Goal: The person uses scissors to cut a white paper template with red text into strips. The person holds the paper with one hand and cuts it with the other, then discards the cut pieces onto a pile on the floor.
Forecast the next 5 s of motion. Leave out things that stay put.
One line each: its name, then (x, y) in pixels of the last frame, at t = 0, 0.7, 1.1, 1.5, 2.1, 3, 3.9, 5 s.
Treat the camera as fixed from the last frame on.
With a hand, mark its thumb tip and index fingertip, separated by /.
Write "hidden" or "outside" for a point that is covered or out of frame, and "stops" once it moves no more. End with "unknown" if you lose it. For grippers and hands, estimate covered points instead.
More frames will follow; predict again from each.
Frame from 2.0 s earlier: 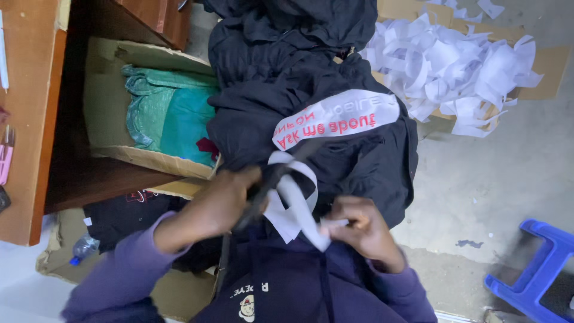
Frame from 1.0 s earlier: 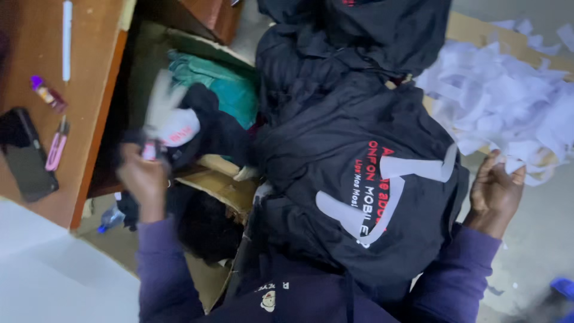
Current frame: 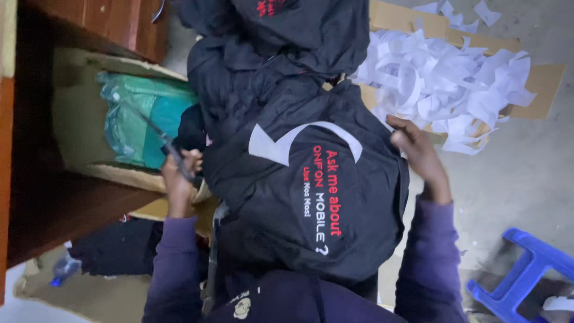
large black-handled scissors: (167, 144) (207, 162) (318, 209) (258, 201) (302, 231) (301, 199) (187, 188) (168, 191)
black T-shirt with red text and white backing paper: (309, 184) (309, 184) (303, 193) (282, 195) (282, 187) (319, 161) (292, 179) (292, 188)
left hand: (196, 152)/(190, 157) (238, 203)/(231, 198) (338, 264)/(318, 252) (290, 266)/(289, 242) (316, 304)/(327, 272) (315, 226)/(305, 216) (227, 211)/(219, 206) (230, 194)/(215, 194)
right hand: (392, 138)/(389, 125) (417, 158)/(411, 140) (365, 226)/(362, 230) (316, 231)/(306, 218) (323, 202)/(318, 186) (381, 168)/(379, 178) (353, 200)/(366, 190) (363, 210)/(360, 209)

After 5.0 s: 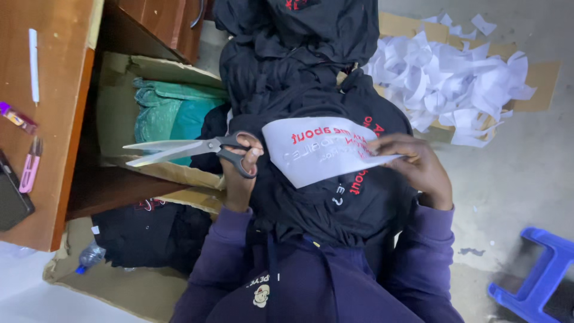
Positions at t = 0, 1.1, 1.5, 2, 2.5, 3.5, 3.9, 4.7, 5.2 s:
large black-handled scissors: (211, 145) (225, 97) (249, 53) (318, 47) (279, 244) (299, 210) (291, 178) (308, 170) (308, 169)
black T-shirt with red text and white backing paper: (316, 154) (306, 159) (302, 159) (317, 146) (308, 152) (292, 150) (293, 149) (278, 146) (277, 146)
left hand: (263, 152)/(250, 152) (259, 123)/(250, 121) (284, 85)/(269, 84) (327, 86)/(302, 58) (277, 288)/(261, 290) (312, 243)/(312, 250) (309, 218)/(306, 232) (311, 209)/(301, 209) (312, 204)/(305, 207)
right hand: (382, 163)/(380, 163) (361, 186)/(362, 187) (347, 201)/(349, 206) (326, 173)/(319, 175) (339, 153)/(334, 162) (319, 189)/(318, 189) (324, 199)/(321, 199) (317, 153)/(320, 157) (321, 161)/(323, 179)

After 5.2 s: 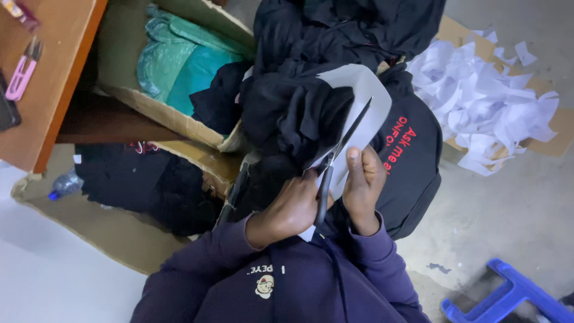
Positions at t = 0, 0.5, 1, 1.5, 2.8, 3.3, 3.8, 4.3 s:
large black-handled scissors: (332, 157) (335, 140) (344, 121) (334, 2) (271, 57) (272, 67) (249, 122) (254, 120)
black T-shirt with red text and white backing paper: (309, 126) (308, 124) (305, 110) (330, 134) (354, 155) (369, 123) (322, 121) (324, 112)
white paper strip: (363, 130) (353, 146) (351, 156) (474, 108) hidden hidden hidden hidden
left hand: (328, 195)/(317, 195) (339, 177)/(328, 181) (339, 160)/(330, 167) (353, 46)/(331, 50) (293, 85)/(301, 97) (325, 111)/(311, 100) (295, 147)/(279, 145) (296, 156)/(287, 143)
right hand: (354, 153)/(349, 172) (353, 162)/(347, 180) (361, 157)/(351, 173) (467, 99)/(458, 108) (412, 204)/(423, 217) (475, 146)/(490, 155) (369, 91)/(376, 77) (288, 152)/(293, 134)

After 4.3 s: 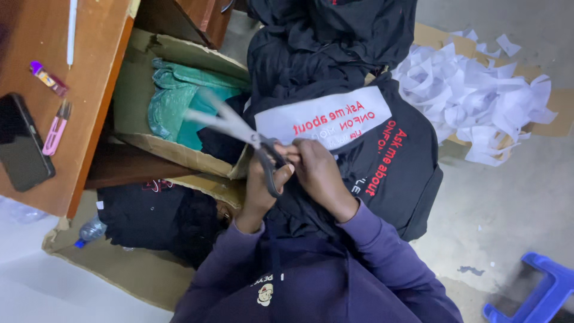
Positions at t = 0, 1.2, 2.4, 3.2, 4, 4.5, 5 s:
large black-handled scissors: (256, 140) (304, 196) (310, 211) (312, 195) (298, 200) (303, 200) (303, 205)
black T-shirt with red text and white backing paper: (318, 126) (325, 126) (330, 129) (329, 137) (323, 145) (322, 147) (328, 147)
left hand: (298, 168)/(288, 157) (301, 237)/(299, 236) (305, 238)/(297, 236) (304, 225)/(296, 220) (275, 236)/(273, 225) (287, 230)/(282, 222) (280, 238)/(276, 228)
right hand: (291, 167)/(293, 149) (345, 145)/(343, 154) (364, 155)/(356, 150) (353, 178)/(346, 169) (343, 195)/(331, 203) (336, 205)/(329, 213) (343, 200)/(350, 214)

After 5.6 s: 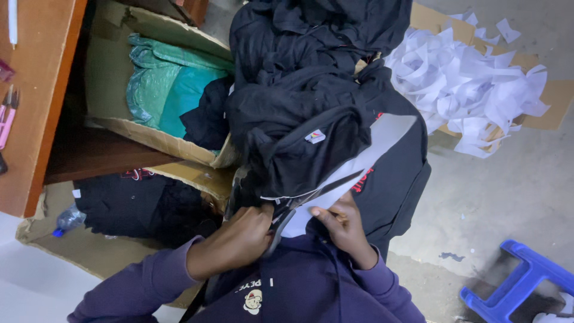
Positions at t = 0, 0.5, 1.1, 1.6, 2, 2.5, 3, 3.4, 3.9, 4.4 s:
large black-handled scissors: (292, 203) (302, 196) (307, 195) (297, 188) (281, 203) (270, 211) (278, 210) (277, 218) (282, 210) (287, 125)
black T-shirt with red text and white backing paper: (309, 148) (306, 149) (302, 148) (301, 148) (303, 149) (299, 157) (294, 160) (289, 165) (286, 160) (298, 137)
white paper strip: (354, 170) (351, 177) (350, 178) (343, 186) (335, 193) (332, 206) (322, 206) (305, 213) (289, 209) (325, 246)
left hand: (274, 238)/(267, 227) (283, 228)/(285, 211) (289, 226)/(289, 202) (260, 213)/(263, 199) (249, 234)/(250, 223) (232, 239)/(235, 228) (240, 242)/(244, 225) (243, 258)/(243, 238) (256, 246)/(254, 235) (281, 145)/(281, 125)
right hand: (316, 215)/(314, 215) (304, 220)/(328, 233) (303, 223)/(327, 235) (367, 213)/(341, 188) (366, 195)/(356, 198) (349, 214)/(350, 216) (335, 220)/(331, 214) (313, 224)/(318, 225) (291, 229)/(302, 236) (355, 208)/(358, 187)

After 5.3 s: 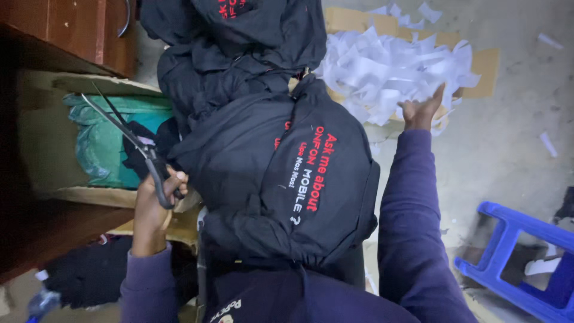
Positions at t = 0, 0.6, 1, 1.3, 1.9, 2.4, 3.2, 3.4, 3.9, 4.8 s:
large black-handled scissors: (145, 151) (320, 184) (294, 186) (321, 206) (190, 133) (200, 130) (215, 144) (232, 181) (243, 111) (268, 160)
black T-shirt with red text and white backing paper: (296, 170) (285, 189) (275, 184) (277, 194) (284, 186) (282, 197) (300, 188) (306, 194) (304, 180) (297, 173)
left hand: (185, 179)/(180, 180) (338, 237)/(324, 208) (316, 229)/(316, 223) (336, 278)/(334, 262) (240, 157)/(233, 156) (255, 169)/(243, 163) (266, 180)/(253, 171) (270, 223)/(256, 209) (269, 156)/(260, 141) (273, 178)/(266, 164)
right hand: (457, 76)/(436, 75) (348, 204)/(359, 167) (308, 185)/(306, 174) (309, 182)/(309, 167) (296, 195)/(288, 186) (358, 163)/(361, 157) (385, 170)/(394, 175) (411, 174)/(433, 178) (298, 192)/(293, 183) (365, 103)/(372, 106)

